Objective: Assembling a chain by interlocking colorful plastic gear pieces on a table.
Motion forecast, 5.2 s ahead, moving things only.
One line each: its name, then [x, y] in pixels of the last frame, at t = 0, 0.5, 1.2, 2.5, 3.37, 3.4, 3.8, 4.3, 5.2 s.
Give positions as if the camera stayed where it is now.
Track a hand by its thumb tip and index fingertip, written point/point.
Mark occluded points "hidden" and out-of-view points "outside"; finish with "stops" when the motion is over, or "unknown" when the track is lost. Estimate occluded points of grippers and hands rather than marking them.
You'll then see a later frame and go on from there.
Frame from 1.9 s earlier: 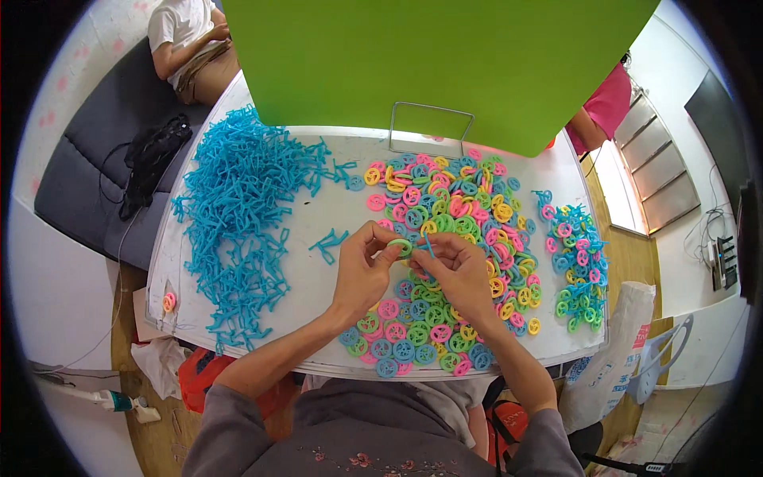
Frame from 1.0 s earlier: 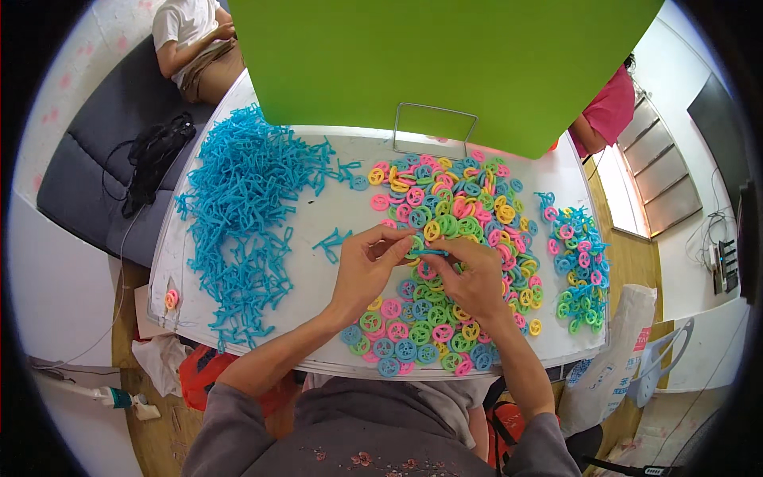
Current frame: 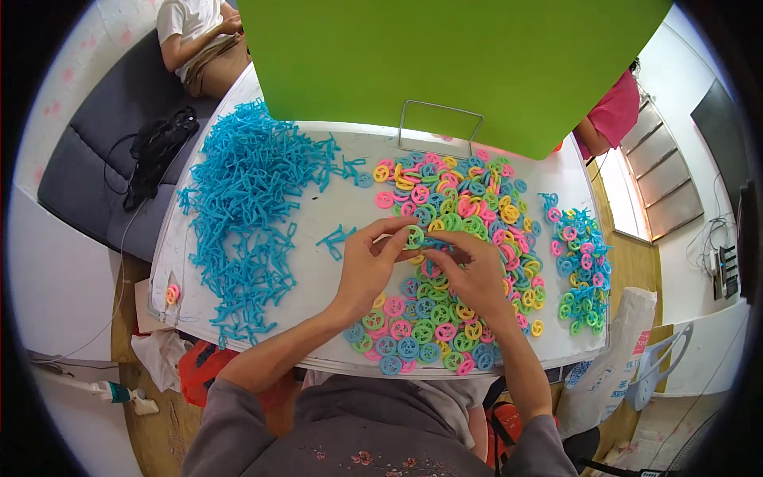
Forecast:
blue plastic toy bike frame: [433, 243] [431, 247] [428, 248] [426, 246] [452, 230] [456, 224] [465, 221] [454, 233] [434, 244]
green plastic wheel: [412, 236] [419, 240] [415, 242] [413, 239] [436, 229] [442, 224] hidden hidden hidden
left hand: [407, 233]/[418, 222] [410, 237]/[419, 224] [409, 237]/[417, 227] [405, 235]/[411, 227] [425, 247]/[427, 238] [425, 257]/[425, 245] [434, 288]/[438, 275] [410, 230]/[412, 220] [408, 236]/[408, 238]
right hand: [433, 250]/[433, 235] [434, 253]/[435, 240] [426, 253]/[428, 246] [425, 250]/[426, 249] [448, 250]/[441, 230] [454, 245]/[449, 224] [463, 233]/[460, 217] [458, 240]/[457, 225] [429, 253]/[432, 248]

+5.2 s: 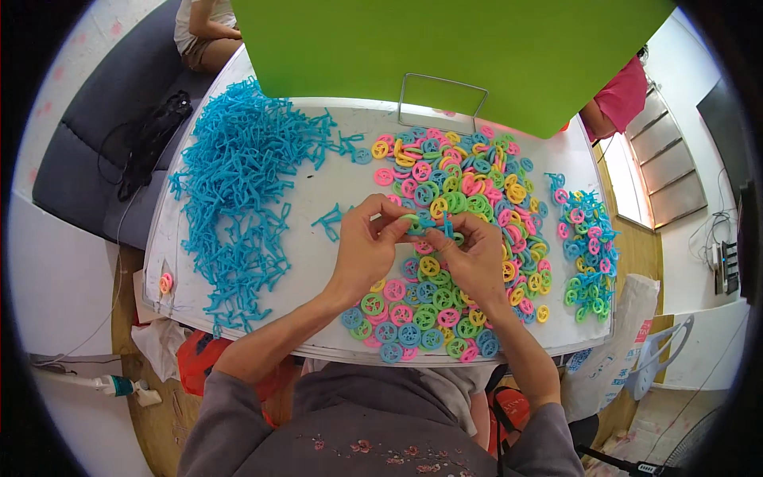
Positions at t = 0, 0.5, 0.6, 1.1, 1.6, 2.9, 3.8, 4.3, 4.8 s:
blue plastic toy bike frame: [436, 224] [438, 221] [438, 224] [444, 225] [442, 227] [432, 221] [416, 213] [448, 219] [589, 285]
green plastic wheel: [411, 223] [413, 220] [415, 221] [418, 221] [416, 223] [404, 218] [387, 212] [418, 217] [576, 282]
left hand: [408, 216]/[408, 218] [408, 215]/[411, 211] [407, 216]/[412, 211] [408, 218]/[414, 212] [406, 222]/[410, 220] [407, 226]/[406, 206] [392, 217]/[387, 205] [418, 234]/[418, 203] [349, 173]/[347, 148]
right hand: [430, 234]/[434, 229] [433, 231]/[434, 223] [434, 235]/[440, 226] [434, 232]/[432, 231] [433, 229]/[425, 233] [438, 236]/[440, 225] [434, 229]/[432, 218] [448, 234]/[455, 228] [610, 278]/[608, 274]

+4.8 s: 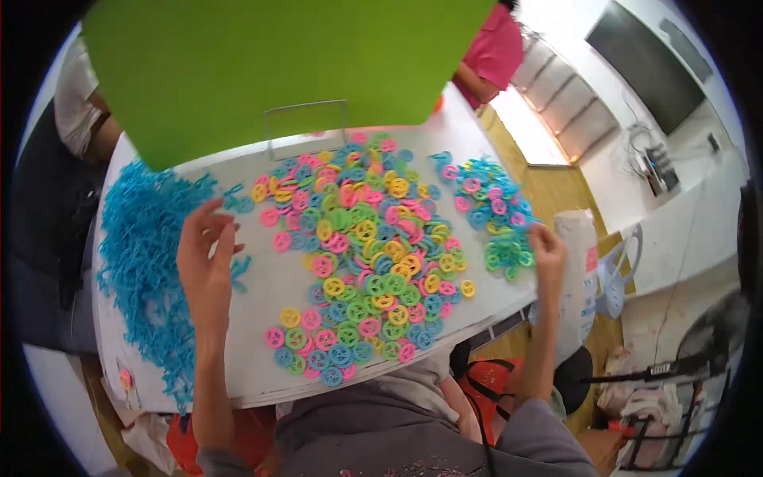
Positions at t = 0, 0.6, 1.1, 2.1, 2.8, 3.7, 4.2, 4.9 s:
blue plastic toy bike frame: [242, 271] [250, 267] [286, 253] [328, 249] [324, 245] stops
left hand: [231, 229]/[223, 207] [248, 276]/[241, 262] [293, 260]/[284, 240] [298, 247]/[304, 243] [290, 247]/[290, 248] [294, 252]/[296, 246] stops
right hand: [529, 230]/[526, 227] [527, 270]/[533, 258] [364, 227]/[354, 198] [325, 254]/[318, 230] [328, 251]/[331, 242] [323, 248]/[329, 241] stops

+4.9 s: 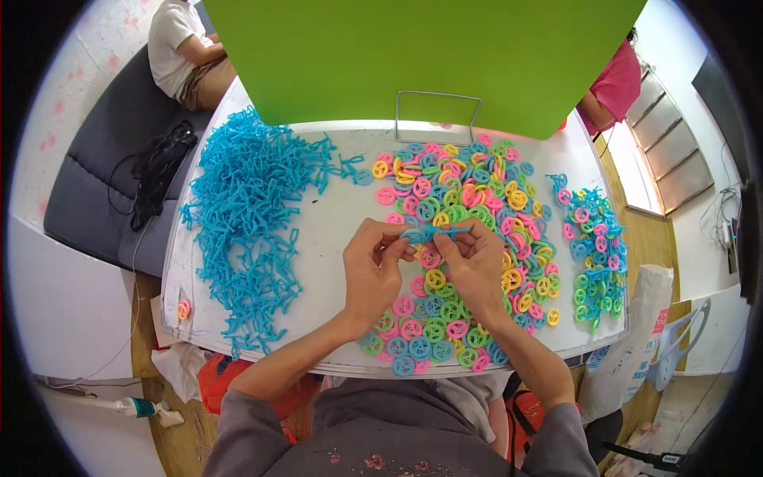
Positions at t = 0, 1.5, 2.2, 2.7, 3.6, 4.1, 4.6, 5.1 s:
blue plastic wheel: [362, 178] [362, 178] [380, 192] [394, 204] [416, 227] [410, 228] [419, 234] [424, 237]
left hand: [402, 237]/[407, 230] [392, 214]/[399, 208] [358, 185]/[368, 173] [385, 208]/[393, 188] [411, 227]/[414, 215] [407, 226]/[414, 211] [410, 234]/[418, 217] [410, 245]/[420, 227]

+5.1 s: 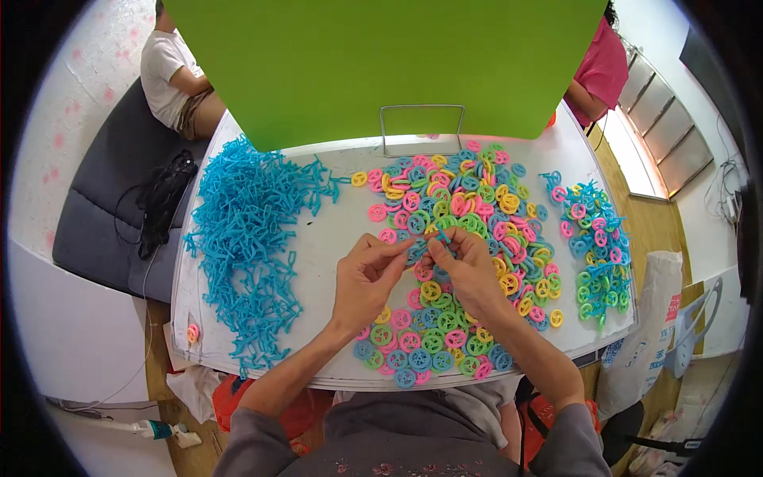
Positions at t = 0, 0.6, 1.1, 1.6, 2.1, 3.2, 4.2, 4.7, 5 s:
blue plastic toy bike frame: [439, 238] [426, 245] [429, 251] [436, 246] [430, 246] [423, 243] [628, 258] [615, 254] hidden
blue plastic wheel: hidden hidden [414, 270] [425, 257] [421, 270] hidden hidden hidden hidden
left hand: [403, 259]/[411, 240] [400, 249]/[408, 234] [397, 248]/[404, 233] [412, 260]/[414, 244] [400, 245]/[402, 230] [397, 248]/[397, 238] [384, 246]/[391, 236] [287, 247]/[283, 232] [321, 216]/[317, 200]
right hand: [429, 242]/[424, 241] [419, 250]/[425, 235] [423, 257]/[427, 245] [431, 244]/[435, 236] [426, 250]/[430, 240] [427, 248]/[420, 230] [627, 266]/[635, 249] [617, 253]/[618, 239] [509, 215]/[498, 209]

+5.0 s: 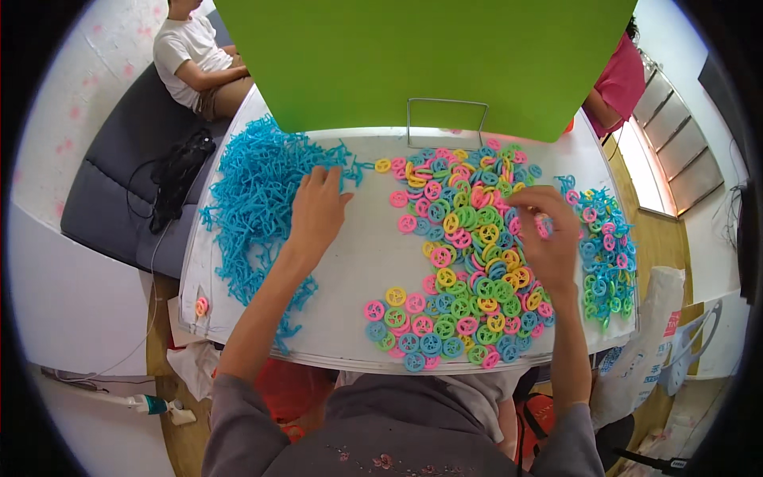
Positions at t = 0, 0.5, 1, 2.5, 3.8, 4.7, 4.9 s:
blue plastic toy bike frame: hidden hidden [421, 213] [460, 231] [452, 234] [449, 241] [449, 246]
left hand: [343, 198]/[340, 182] [327, 193]/[329, 180] [406, 225]/[419, 216] [427, 224]/[433, 214] [423, 226]/[431, 212] [419, 225]/[424, 218] [423, 229]/[427, 223]
right hand: [527, 209]/[518, 201] [480, 220]/[471, 217] [450, 235]/[448, 201] [456, 232]/[455, 221] [457, 240]/[455, 229] [449, 251]/[448, 234] [454, 250]/[449, 239]

